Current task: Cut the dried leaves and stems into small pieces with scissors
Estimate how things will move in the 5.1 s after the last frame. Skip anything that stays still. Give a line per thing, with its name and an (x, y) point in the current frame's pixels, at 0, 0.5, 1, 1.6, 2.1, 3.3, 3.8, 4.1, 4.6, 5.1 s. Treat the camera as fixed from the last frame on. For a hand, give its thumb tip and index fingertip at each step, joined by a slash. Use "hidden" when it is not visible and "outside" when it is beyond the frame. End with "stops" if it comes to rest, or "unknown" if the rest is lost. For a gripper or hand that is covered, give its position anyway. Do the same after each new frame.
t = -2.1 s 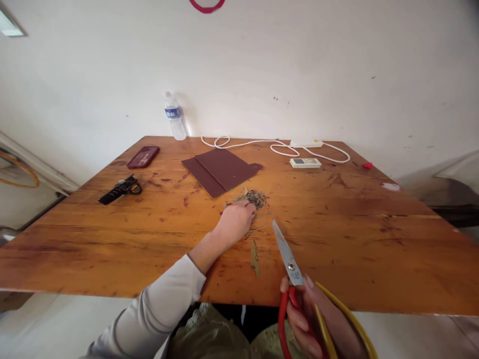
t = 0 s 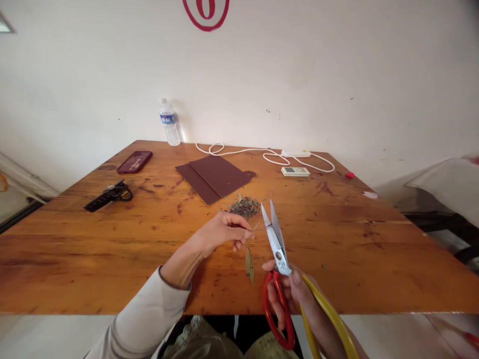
scissors with red and yellow handles: (279, 257) (276, 266) (273, 296) (279, 268) (274, 230) hidden (269, 235) stops
thin dried stem: (254, 228) (252, 232) (248, 259) (253, 231) (249, 202) (250, 207) (254, 206) (255, 206) (251, 202) (255, 209)
left hand: (254, 237)/(251, 237) (253, 244)/(247, 245) (251, 270)/(243, 271) (254, 239)/(249, 238) (251, 209)/(246, 209) (254, 211)/(249, 211) (258, 209)/(253, 213) (259, 210)/(252, 213) (255, 204)/(249, 210) (259, 213)/(253, 216)
right hand: (290, 270)/(264, 269) (293, 282)/(257, 274) (290, 320)/(257, 301) (300, 282)/(262, 278) (262, 246)/(254, 240) unknown

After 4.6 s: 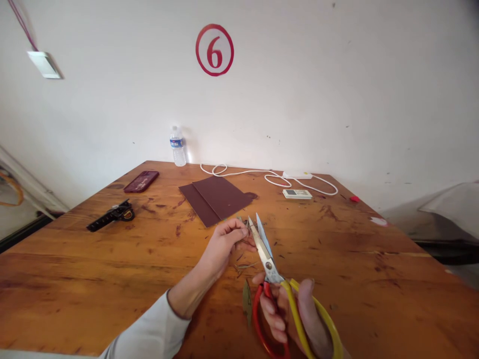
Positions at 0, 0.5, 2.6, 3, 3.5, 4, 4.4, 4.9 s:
scissors with red and yellow handles: (269, 266) (268, 267) hidden (280, 300) (278, 296) (276, 298) (278, 300) (272, 299)
thin dried stem: (249, 228) (253, 236) (255, 248) (259, 248) (256, 243) stops
left hand: (253, 231)/(247, 236) (257, 240)/(251, 243) (259, 251)/(252, 256) (260, 251)/(255, 255) (256, 245)/(253, 248) stops

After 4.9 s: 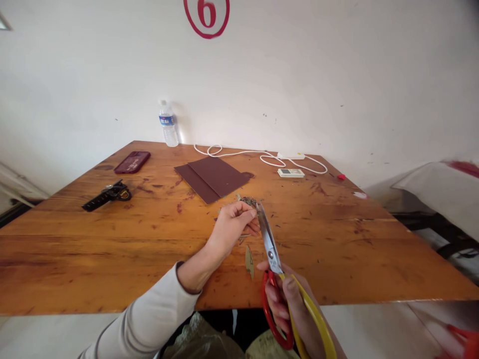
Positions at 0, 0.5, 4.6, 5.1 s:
thin dried stem: (257, 210) (256, 211) (253, 232) (253, 234)
left hand: (260, 212)/(255, 218) (258, 211)/(253, 218) (255, 239)/(250, 240) (255, 241)/(251, 240)
right hand: (285, 274)/(261, 268) (298, 274)/(258, 268) (304, 260)/(259, 268) (300, 261)/(261, 266)

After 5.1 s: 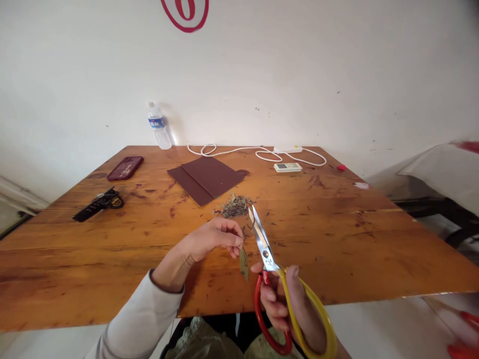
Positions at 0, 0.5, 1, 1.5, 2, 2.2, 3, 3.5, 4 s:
scissors with red and yellow handles: (266, 254) (267, 255) (266, 252) (263, 256) (263, 255) (261, 258) (258, 257) (257, 256) (259, 263)
thin dried stem: (244, 236) (243, 235) (242, 234) (243, 233) (242, 231) (243, 230) (244, 227) (245, 224) (242, 222)
left hand: (245, 244)/(242, 243) (244, 241)/(241, 241) (243, 241)/(240, 240) (244, 239)/(240, 239) (244, 237)/(240, 237) (244, 235)/(242, 235) (246, 231)/(243, 232) (246, 227)/(241, 228) (246, 224)/(241, 227)
right hand: (292, 263)/(254, 269) (291, 263)/(255, 270) (288, 263)/(254, 269) (296, 262)/(249, 270) (296, 264)/(249, 273) (298, 266)/(247, 274) (296, 267)/(245, 271) (280, 269)/(245, 271) (280, 281)/(251, 276)

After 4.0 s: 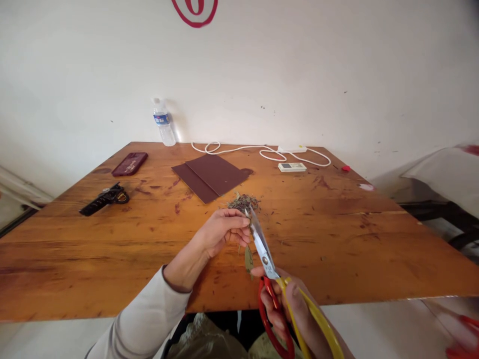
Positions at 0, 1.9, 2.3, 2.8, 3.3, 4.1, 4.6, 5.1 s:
scissors with red and yellow handles: (266, 261) hidden (275, 255) (266, 260) (266, 258) (267, 251) (265, 249) (262, 252)
left hand: (254, 222)/(248, 225) (238, 232)/(241, 239) (247, 226)/(244, 228) (252, 231)/(246, 231) (256, 222)/(249, 231) (255, 227)/(250, 230) (254, 229)/(249, 231) (251, 221)/(247, 225)

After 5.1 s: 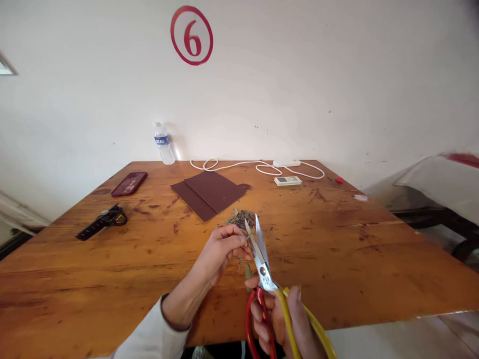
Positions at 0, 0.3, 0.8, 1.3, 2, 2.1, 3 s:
right hand: (295, 284)/(249, 287) (288, 279)/(249, 286) (289, 281)/(249, 287) (284, 280)/(246, 289) (283, 281)/(250, 289) (284, 280)/(251, 289) (279, 284)/(243, 288)

